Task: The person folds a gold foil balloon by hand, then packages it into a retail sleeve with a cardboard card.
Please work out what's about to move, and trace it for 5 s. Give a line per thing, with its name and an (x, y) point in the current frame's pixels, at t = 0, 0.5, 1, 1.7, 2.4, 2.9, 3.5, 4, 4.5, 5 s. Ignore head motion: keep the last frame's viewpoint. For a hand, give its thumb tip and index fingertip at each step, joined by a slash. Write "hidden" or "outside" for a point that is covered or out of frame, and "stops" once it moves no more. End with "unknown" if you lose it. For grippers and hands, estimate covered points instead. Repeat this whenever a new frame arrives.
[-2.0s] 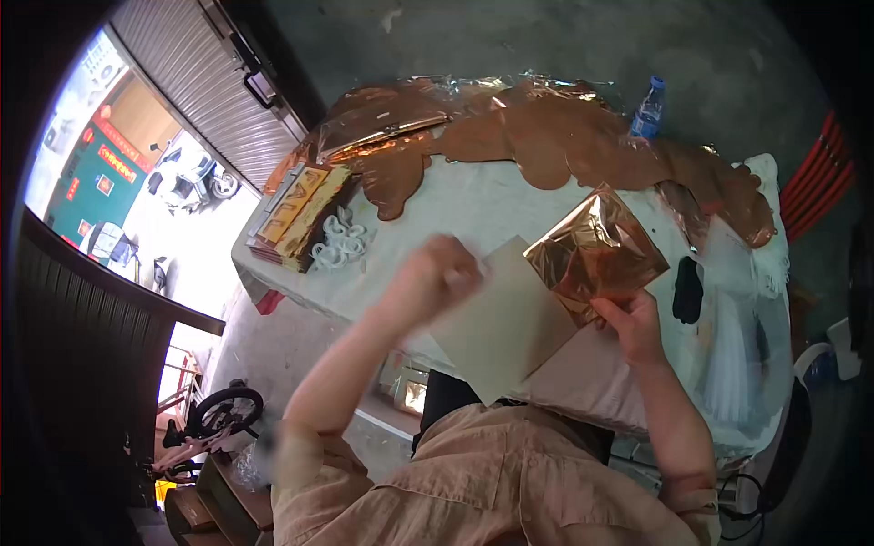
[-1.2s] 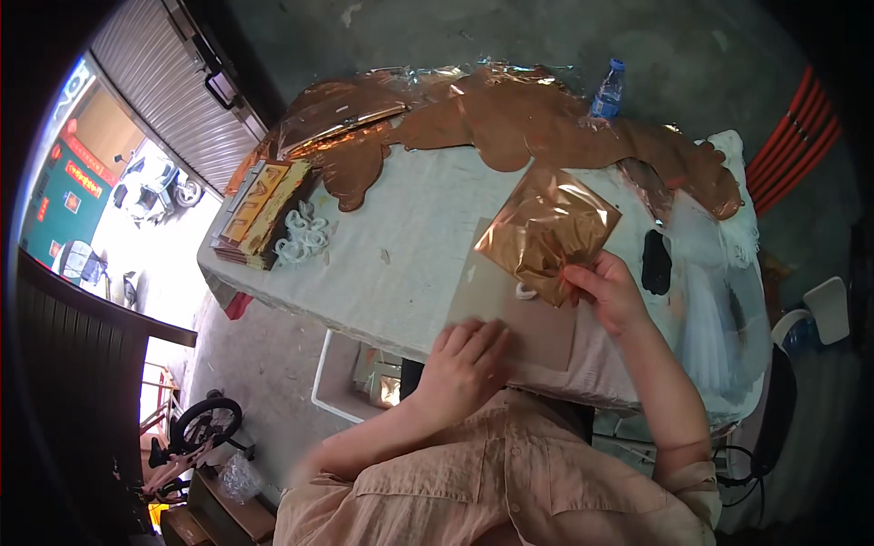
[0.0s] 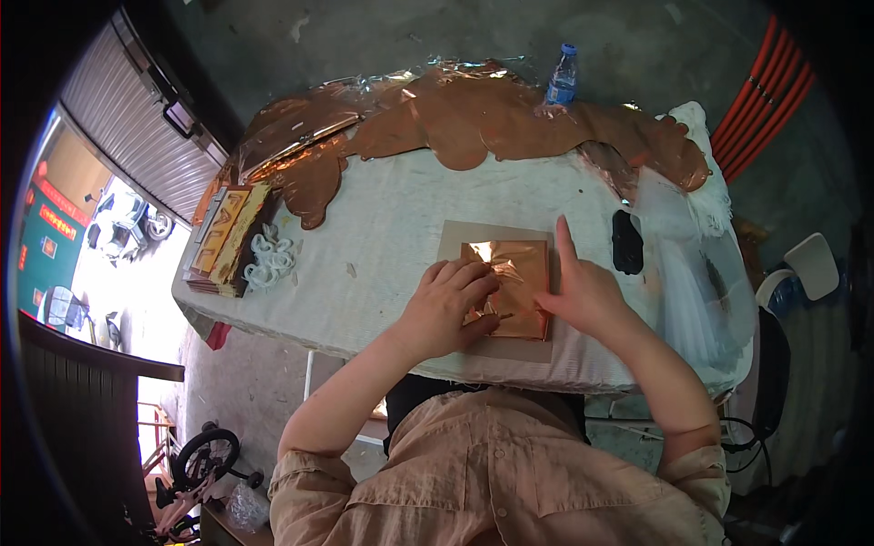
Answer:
left hand: (492, 319)/(495, 284) (488, 321)/(487, 267) (478, 326)/(484, 272) (523, 340)/(528, 328) (515, 343)/(520, 332) (518, 351)/(530, 339) (509, 364)/(541, 340) (510, 343)/(519, 331) (519, 346)/(526, 334) (519, 353)/(525, 338)
right hand: (541, 298)/(557, 228) (507, 329)/(520, 248) (512, 310)/(517, 248) (518, 305)/(514, 250) stops

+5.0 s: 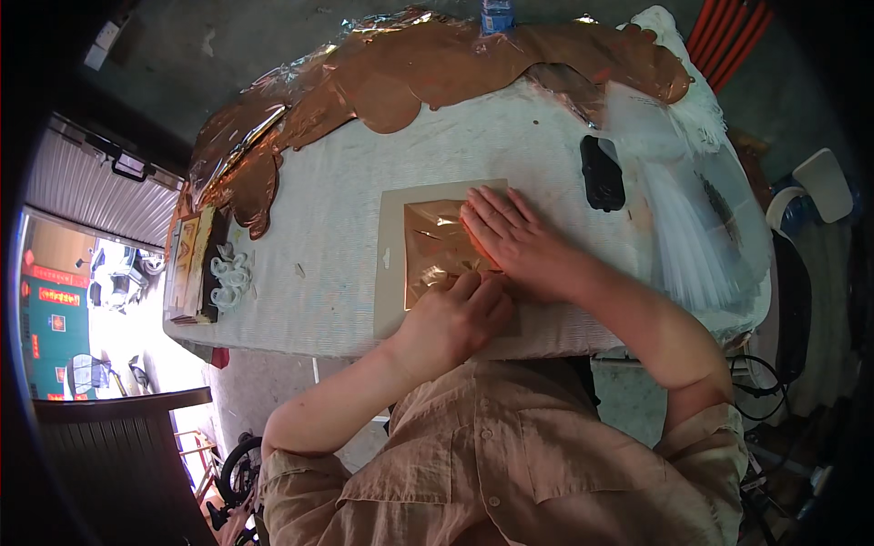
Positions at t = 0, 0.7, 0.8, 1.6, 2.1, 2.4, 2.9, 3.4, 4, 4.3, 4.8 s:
folded gold foil balloon: (451, 250) (451, 252) (452, 254) (457, 255) (462, 257) (479, 254) (507, 248) (511, 249) (508, 249) (502, 231) (491, 238)
cardboard backing card: (445, 257) (445, 257) (445, 257) (445, 257) (445, 257) (445, 257) (501, 260) (507, 252) stops
left hand: (488, 325)/(493, 307) (446, 332)/(465, 313) (444, 331)/(459, 314) (453, 303)/(437, 215) (447, 316)/(433, 218) unknown
right hand: (490, 265)/(469, 207) (472, 280)/(468, 206) (472, 282)/(469, 205) (480, 287)/(474, 207) (500, 311)/(483, 209) (537, 306)/(513, 211) (513, 245)/(513, 196) (510, 261)/(518, 197) (504, 263)/(512, 200) (503, 258)/(511, 199) (491, 265)/(504, 202)

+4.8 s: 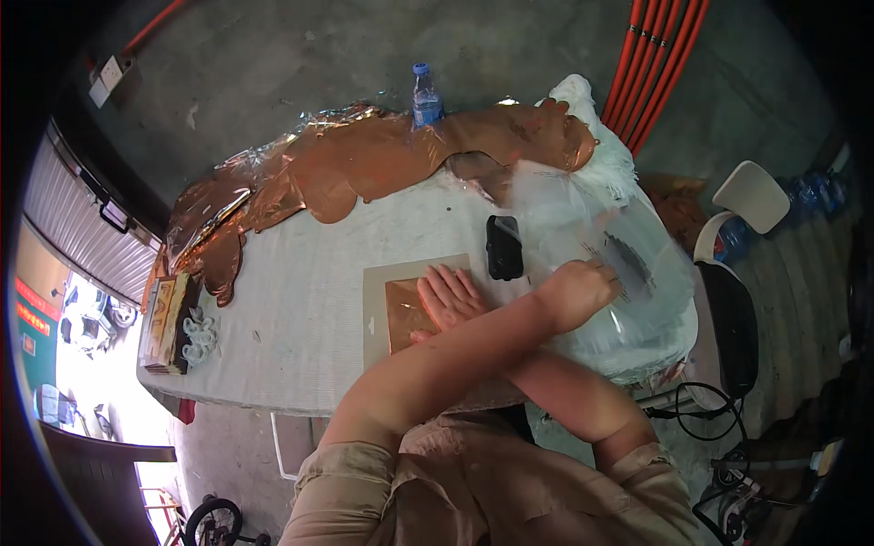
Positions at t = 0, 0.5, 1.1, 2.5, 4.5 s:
clear plastic retail sleeve: (615, 273) (441, 175) (280, 311) (301, 317) (297, 313)
left hand: (602, 298)/(600, 295) (391, 228)/(396, 218) (273, 355)/(277, 341) (372, 308)/(369, 293) (338, 300)/(340, 288)

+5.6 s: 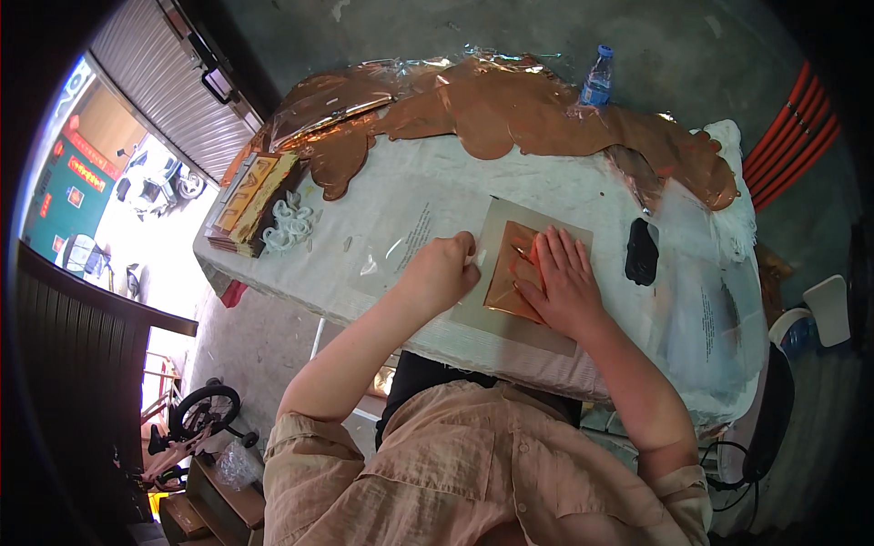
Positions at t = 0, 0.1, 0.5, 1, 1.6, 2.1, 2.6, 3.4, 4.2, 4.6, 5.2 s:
clear plastic retail sleeve: (421, 246) (426, 249) (433, 254) (437, 255) (438, 256) (441, 256) (444, 256) (449, 258) (463, 265) stops
left hand: (469, 268)/(464, 255) (474, 268)/(467, 254) (488, 264)/(479, 252) (477, 287)/(472, 282) (481, 282)/(495, 249) (482, 287)/(497, 253) unknown

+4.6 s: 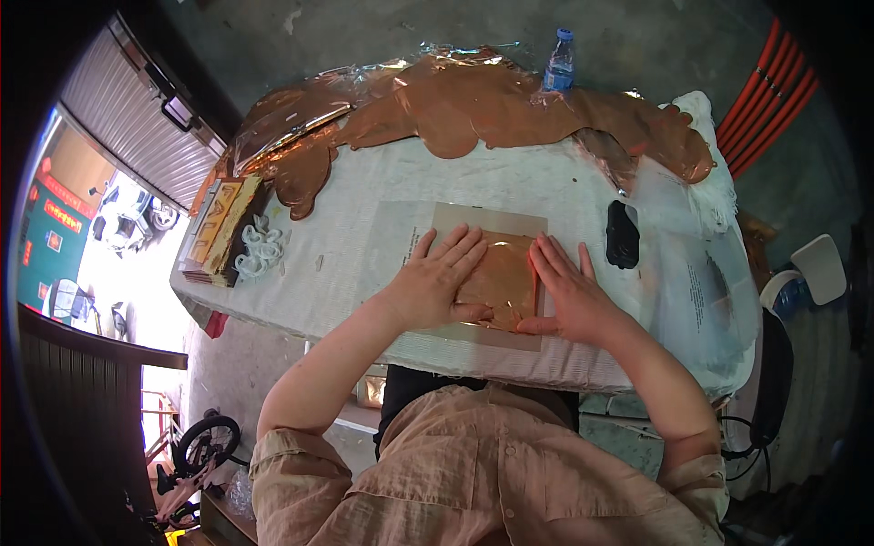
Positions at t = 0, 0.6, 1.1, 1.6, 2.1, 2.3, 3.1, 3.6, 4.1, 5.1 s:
folded gold foil balloon: (494, 283) (497, 282) (494, 281) (491, 280) (490, 287) (488, 287) (487, 289) (460, 284) stops
cardboard backing card: (486, 277) (488, 277) (485, 276) (483, 275) (483, 280) (481, 279) (477, 282) (451, 277) stops
clear plastic retail sleeve: (437, 269) (443, 270) (442, 270) (441, 271) (441, 273) (445, 273) (452, 276) (447, 277) (454, 275) (455, 276)

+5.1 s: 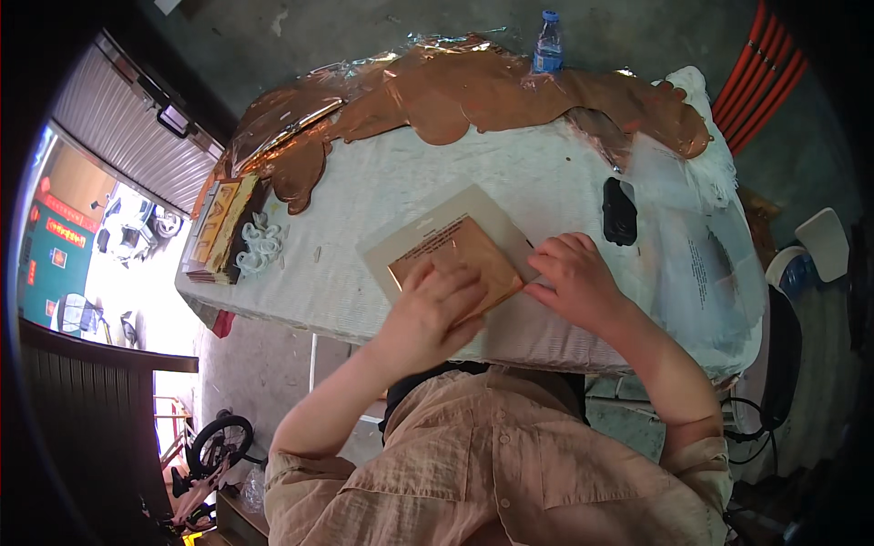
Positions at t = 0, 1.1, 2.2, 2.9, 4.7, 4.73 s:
left hand: (473, 329)/(486, 290) (471, 364)/(487, 337) (461, 369)/(479, 342) (474, 364)/(492, 336) (460, 292)/(464, 240) (460, 290)/(463, 240)
right hand: (535, 290)/(535, 264) (513, 295)/(515, 297) (499, 306)/(496, 281) (497, 300)/(488, 285) (663, 205)/(670, 207) (664, 214)/(672, 216)

